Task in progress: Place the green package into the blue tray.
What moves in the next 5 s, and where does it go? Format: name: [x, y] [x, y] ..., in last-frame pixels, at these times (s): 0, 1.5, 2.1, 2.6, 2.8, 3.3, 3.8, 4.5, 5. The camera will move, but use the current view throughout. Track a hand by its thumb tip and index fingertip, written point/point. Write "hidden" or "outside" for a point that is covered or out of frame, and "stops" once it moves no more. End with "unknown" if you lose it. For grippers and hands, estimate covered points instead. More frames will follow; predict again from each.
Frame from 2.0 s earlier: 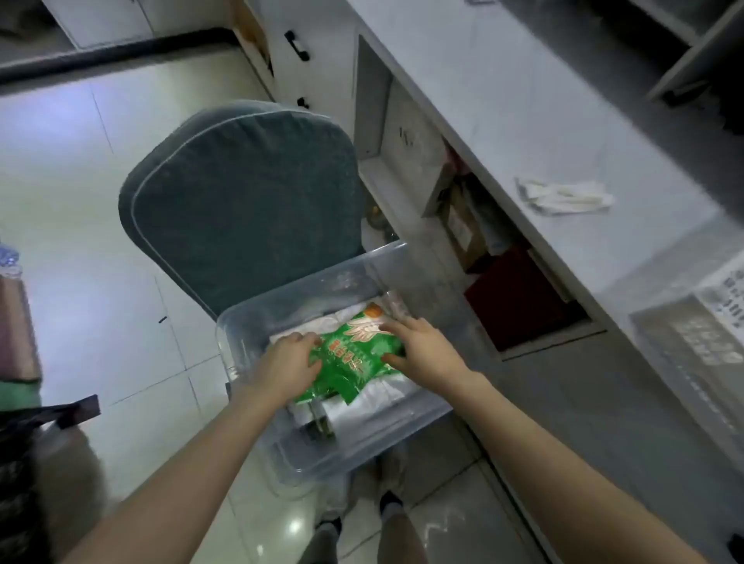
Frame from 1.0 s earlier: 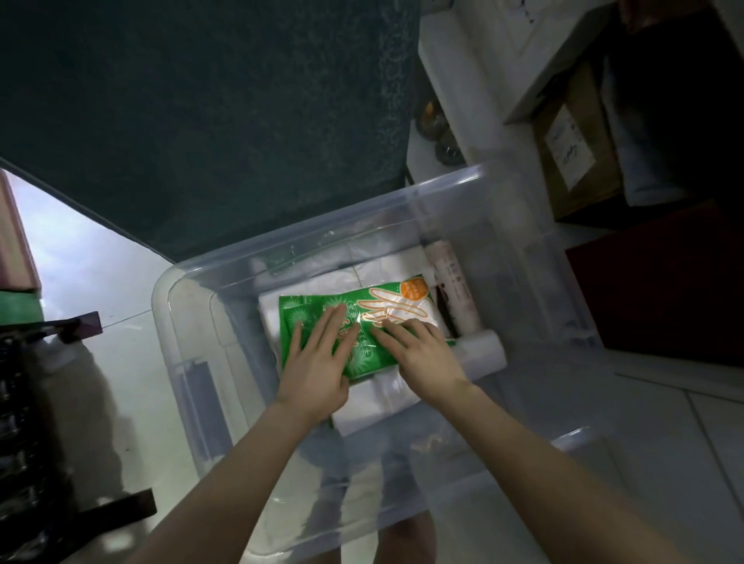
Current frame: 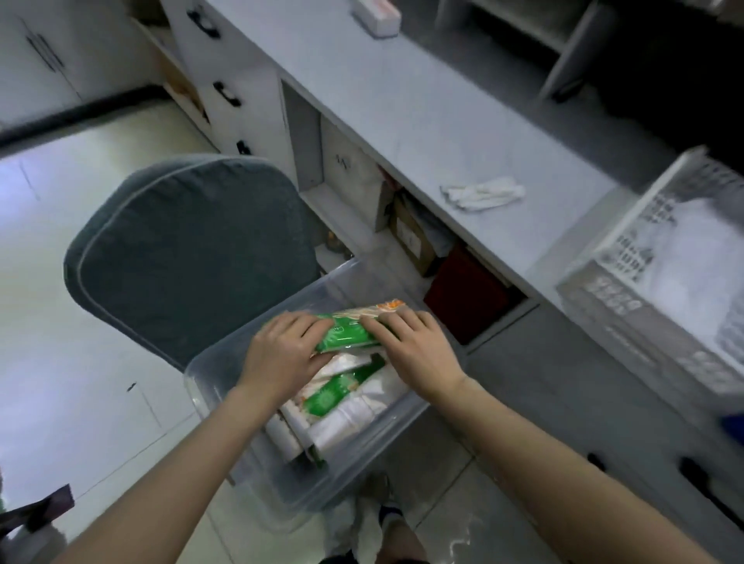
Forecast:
green disposable glove package: [349, 329] outside outside outside outside outside outside outside outside
left hand: [335, 350]/[326, 329] outside outside outside outside outside outside outside outside
right hand: [391, 342]/[369, 318] outside outside outside outside outside outside outside outside

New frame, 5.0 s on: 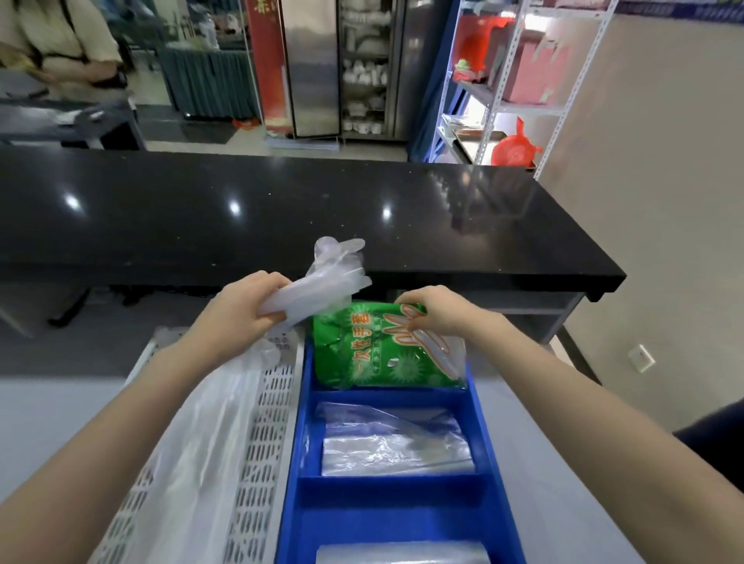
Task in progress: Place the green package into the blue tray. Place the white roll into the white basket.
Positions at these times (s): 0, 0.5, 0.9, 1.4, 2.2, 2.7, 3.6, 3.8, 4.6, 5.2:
loose clear plastic gloves: [312, 291] [382, 347] [387, 363] [394, 372] [382, 378] [381, 388] stops
left hand: [284, 319]/[294, 297] [354, 358]/[367, 336] [372, 375]/[382, 346] [387, 394]/[391, 344] [356, 380]/[361, 374] [313, 410]/[317, 373] outside outside outside outside
right hand: [406, 329]/[394, 304] [429, 348]/[414, 317] [434, 374]/[419, 337] [423, 375]/[420, 365] [417, 374]/[408, 373] [389, 399]/[384, 374] outside outside outside outside

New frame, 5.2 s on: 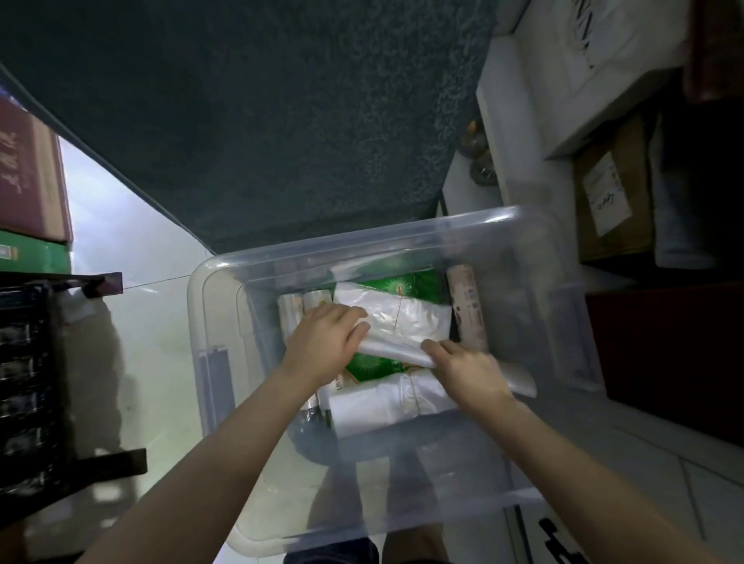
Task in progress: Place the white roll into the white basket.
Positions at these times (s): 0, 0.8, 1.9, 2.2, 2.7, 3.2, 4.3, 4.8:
banded white plastic bag bundle: [398, 313] [411, 330] hidden hidden hidden outside outside outside
banded white plastic bag bundle: [413, 352] [431, 392] stops
left hand: [364, 325]/[362, 316] [387, 330]/[387, 316] unknown
right hand: [439, 369]/[424, 345] [444, 391]/[435, 369] unknown

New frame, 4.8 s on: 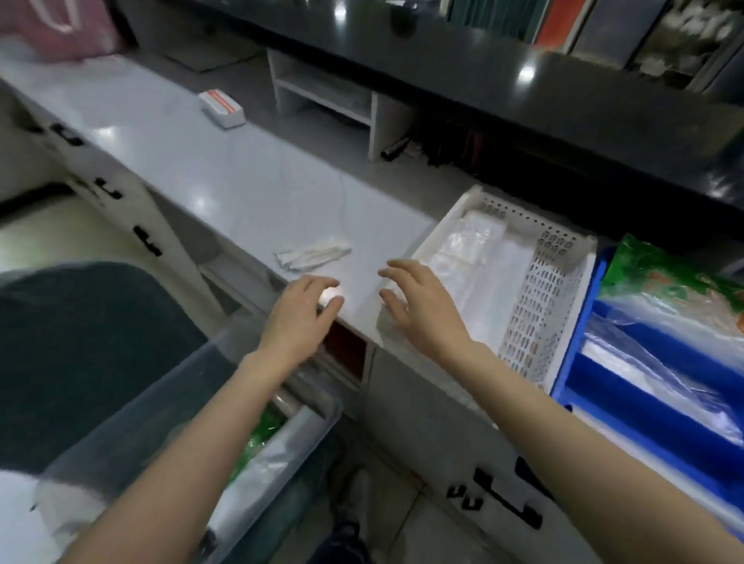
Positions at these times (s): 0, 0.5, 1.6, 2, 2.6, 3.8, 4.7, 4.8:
banded white plastic bag bundle: [265, 471] [265, 471] [264, 453] [251, 409] [259, 410] [357, 284] [531, 284] [532, 286]
banded white plastic bag bundle: [222, 450] [222, 450] [222, 450] [222, 450] [280, 454] [252, 315] [484, 273] [485, 278]
left hand: [338, 298]/[336, 284] [186, 472]/[181, 452] [229, 494]/[227, 475] [198, 443]/[174, 427] [258, 481]/[258, 470] [215, 326]/[214, 314] [465, 256]/[470, 247] [468, 259]/[471, 250]
right hand: [384, 291]/[382, 273] [258, 415]/[253, 400] [266, 450]/[257, 446] [260, 408]/[256, 395] [266, 408]/[265, 399] [385, 291]/[388, 278] [541, 294]/[538, 299] [536, 294]/[537, 295]

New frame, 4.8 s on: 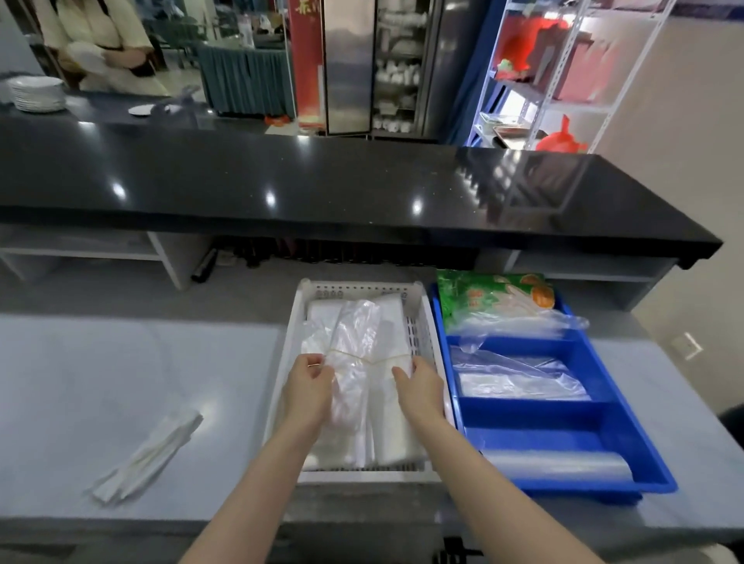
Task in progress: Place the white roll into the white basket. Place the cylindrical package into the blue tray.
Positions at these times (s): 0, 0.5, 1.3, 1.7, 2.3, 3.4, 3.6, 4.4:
banded white plastic bag bundle: [393, 366] [411, 440] stops
banded white plastic bag bundle: [352, 357] [384, 353] [378, 356] stops
white cylindrical package with brown label: outside outside outside outside outside outside outside [416, 516]
left hand: [326, 368]/[324, 357] [383, 376]/[369, 352] outside outside outside outside outside outside/[244, 538]
right hand: [399, 365]/[401, 362] [391, 375]/[385, 352] [221, 542]/[205, 520] outside outside outside outside [453, 556]/[431, 480]

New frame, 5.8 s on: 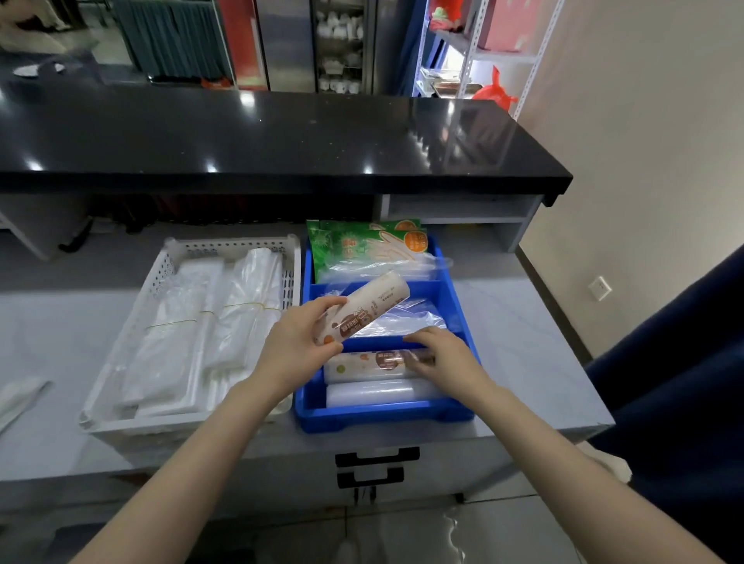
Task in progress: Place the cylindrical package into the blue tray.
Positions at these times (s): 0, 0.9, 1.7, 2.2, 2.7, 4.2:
white cylindrical package with brown label: [360, 309] [385, 358] [403, 350] [391, 348] [402, 371] [383, 392]
plain translucent plastic roll: [384, 393] [384, 393] [408, 388] [343, 383] [299, 371] [385, 364]
left hand: [340, 345]/[346, 300] [340, 383]/[319, 370] [363, 377]/[357, 357] [286, 370]/[290, 339] [232, 364]/[234, 339] [231, 321]/[226, 312]
right hand: [409, 358]/[404, 336] [433, 367]/[432, 332] [450, 364]/[450, 331] [433, 368]/[434, 339] [440, 382]/[437, 351] [321, 317]/[319, 304]

